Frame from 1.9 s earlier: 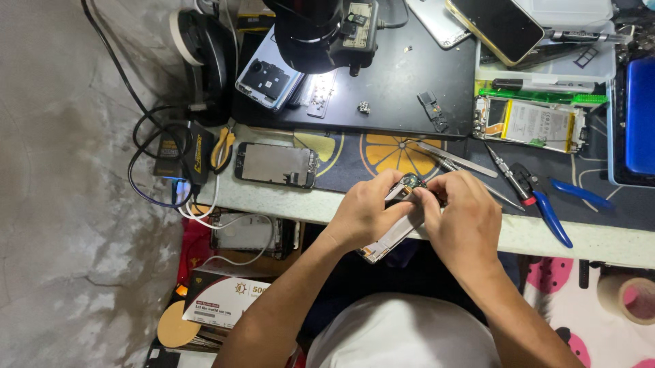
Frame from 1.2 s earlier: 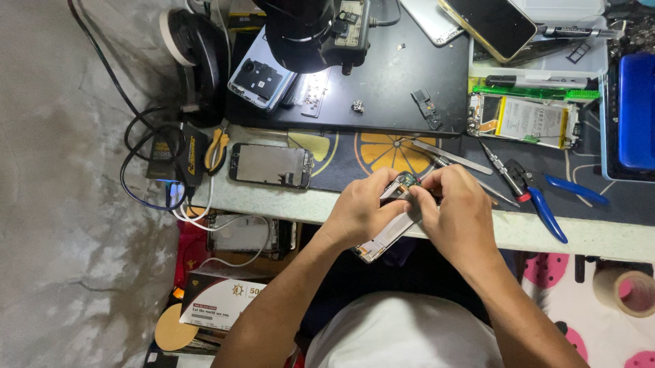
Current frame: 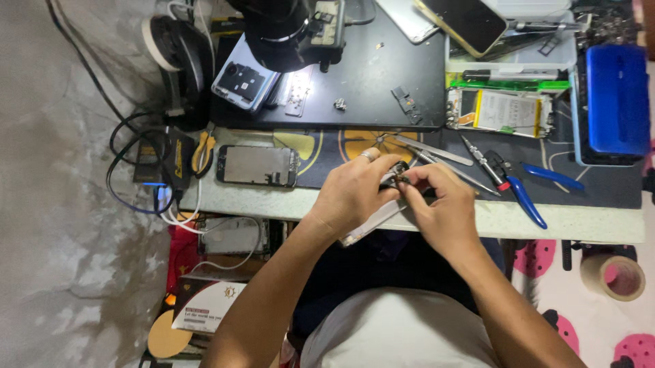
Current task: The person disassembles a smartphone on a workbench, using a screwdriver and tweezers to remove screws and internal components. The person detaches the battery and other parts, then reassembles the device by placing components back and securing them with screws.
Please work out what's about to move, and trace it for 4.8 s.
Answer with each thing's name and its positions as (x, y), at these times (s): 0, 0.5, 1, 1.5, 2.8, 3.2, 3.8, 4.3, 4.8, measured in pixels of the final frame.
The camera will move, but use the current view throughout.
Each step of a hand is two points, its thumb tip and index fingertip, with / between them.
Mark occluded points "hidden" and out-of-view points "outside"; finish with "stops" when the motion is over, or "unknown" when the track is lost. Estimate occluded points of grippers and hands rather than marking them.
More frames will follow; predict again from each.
smartphone mid-frame: (377, 209) (387, 191) (387, 187) (380, 191) (365, 192) (365, 190) (366, 191) (369, 184) (369, 184)
flex cable with green circuit board: (394, 176) (409, 169) (405, 162) (388, 171) (360, 179) (351, 180) (360, 170) (387, 187) (401, 204)
left hand: (399, 193)/(396, 161) (400, 184)/(409, 156) (398, 184)/(401, 151) (368, 171)/(386, 151) (396, 229)/(386, 197) (394, 225)/(385, 195) (392, 225)/(388, 193) (407, 253)/(384, 203) (389, 197)/(398, 190)
right hand: (404, 184)/(409, 178) (407, 177)/(415, 164) (412, 171)/(413, 159) (401, 175)/(412, 158) (387, 168)/(394, 166) (381, 172)/(385, 170) (397, 163)/(400, 161) (418, 188)/(418, 181) (429, 204)/(429, 195)

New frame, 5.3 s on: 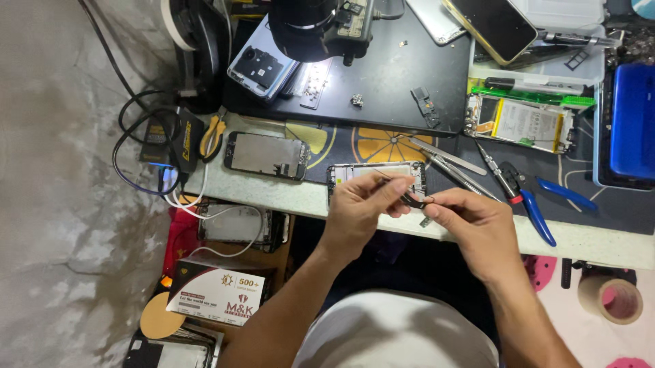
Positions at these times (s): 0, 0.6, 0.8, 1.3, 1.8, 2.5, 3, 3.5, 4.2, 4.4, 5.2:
smartphone mid-frame: (377, 178) (377, 178) (377, 178) (380, 184) (381, 184) (381, 177) (401, 159) stops
flex cable with green circuit board: (413, 200) (414, 78) (406, 75) stops
small black speaker module: (425, 107) (425, 107) (425, 107) (424, 91) (424, 70) stops
left hand: (406, 180)/(413, 177) (356, 169)/(352, 155) (344, 165)/(340, 153) (345, 168)/(340, 156) (358, 189)/(346, 164) (367, 197)/(353, 157) (361, 155)/(355, 120) (350, 147)/(352, 125) (342, 143)/(357, 133) (343, 144)/(358, 134) (346, 149)/(357, 134)
right hand: (430, 212)/(428, 203) (437, 76)/(445, 62) (439, 92)/(454, 77) (434, 104)/(440, 97) (406, 149)/(409, 134) (429, 199)/(431, 178) (460, 164)/(458, 152) (461, 169)/(460, 153) stops

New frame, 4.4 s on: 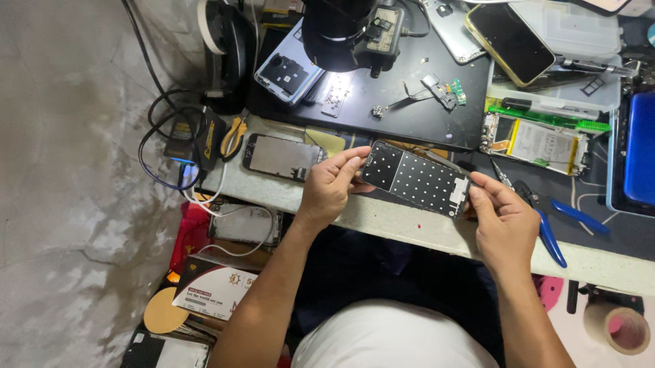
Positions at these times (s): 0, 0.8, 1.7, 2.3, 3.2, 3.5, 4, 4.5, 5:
smartphone mid-frame: (416, 179) (417, 179) (402, 191) (399, 191) (398, 193) (392, 192) stops
metal precision knife: hidden hidden hidden hidden (470, 188) (468, 189) (460, 181) (463, 182) (518, 216)
left hand: (358, 159)/(373, 150) (362, 163)/(372, 150) (362, 191)/(367, 189) (348, 180)/(354, 160) (430, 223)/(431, 187) (425, 225)/(429, 190) (427, 224)/(429, 190) (425, 222)/(425, 189) (423, 221)/(423, 189)
right hand: (474, 189)/(474, 175) (474, 189)/(473, 174) (450, 201)/(452, 193) (448, 204)/(449, 197) (481, 204)/(484, 195) (479, 205)/(484, 192) (467, 194)/(471, 189) (465, 191)/(471, 185) (485, 207)/(489, 201)

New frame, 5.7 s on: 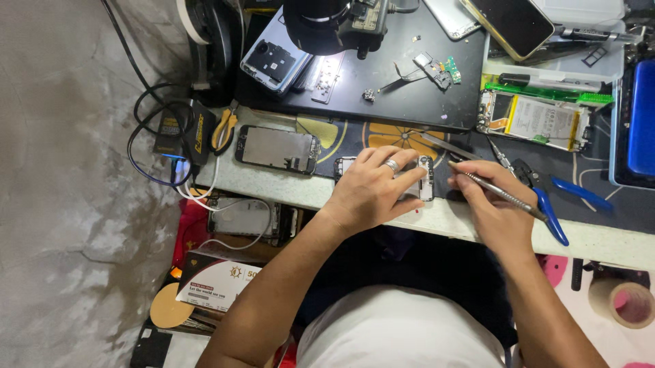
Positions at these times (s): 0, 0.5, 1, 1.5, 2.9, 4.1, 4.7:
metal precision knife: (498, 192) (488, 197) (484, 195) (475, 189) (461, 215) (469, 212) (453, 222)
right hand: (463, 177)/(461, 166) (453, 184)/(453, 172) (448, 188)/(447, 177) (440, 181)/(441, 168) (436, 195)/(437, 182) (439, 195)/(440, 181) (433, 199)/(435, 186)

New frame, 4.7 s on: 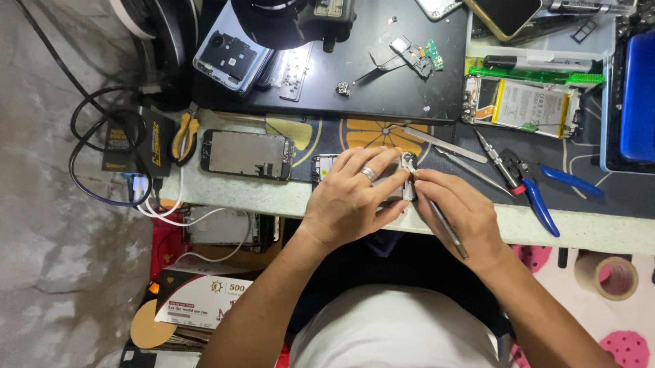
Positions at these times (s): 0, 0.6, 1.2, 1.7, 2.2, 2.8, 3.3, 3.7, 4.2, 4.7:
metal precision knife: (442, 219) (461, 202) (439, 221) (442, 220) (447, 212) (438, 217) (473, 189) (459, 195) (462, 193) (470, 135)
right hand: (420, 194)/(421, 181) (426, 184)/(427, 171) (416, 196)/(417, 181) (417, 196)/(418, 183) (421, 194)/(423, 180) (420, 195)/(420, 182) (435, 171)/(436, 164) (426, 172)/(431, 166) (427, 171)/(429, 165) (438, 151)/(440, 140)

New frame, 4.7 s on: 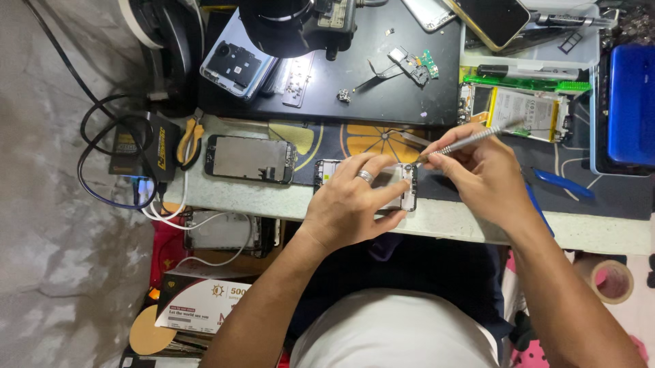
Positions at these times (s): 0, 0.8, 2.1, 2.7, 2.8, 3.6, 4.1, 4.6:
metal precision knife: (466, 141) (436, 144) (452, 141) (448, 167) (439, 171) (449, 223) (411, 240) (468, 209)
left hand: (400, 213)/(404, 186) (402, 217)/(406, 191) (401, 219)/(405, 191) (402, 218)/(407, 191) (402, 218)/(404, 193) (402, 218)/(407, 190) (384, 205)/(396, 178) (394, 207)/(396, 180)
right hand: (435, 157)/(437, 146) (419, 169)/(420, 152) (427, 163)/(425, 151) (422, 177)/(420, 163) (418, 181)/(415, 167) (421, 199)/(417, 184) (404, 214)/(403, 192) (436, 193)/(433, 181)

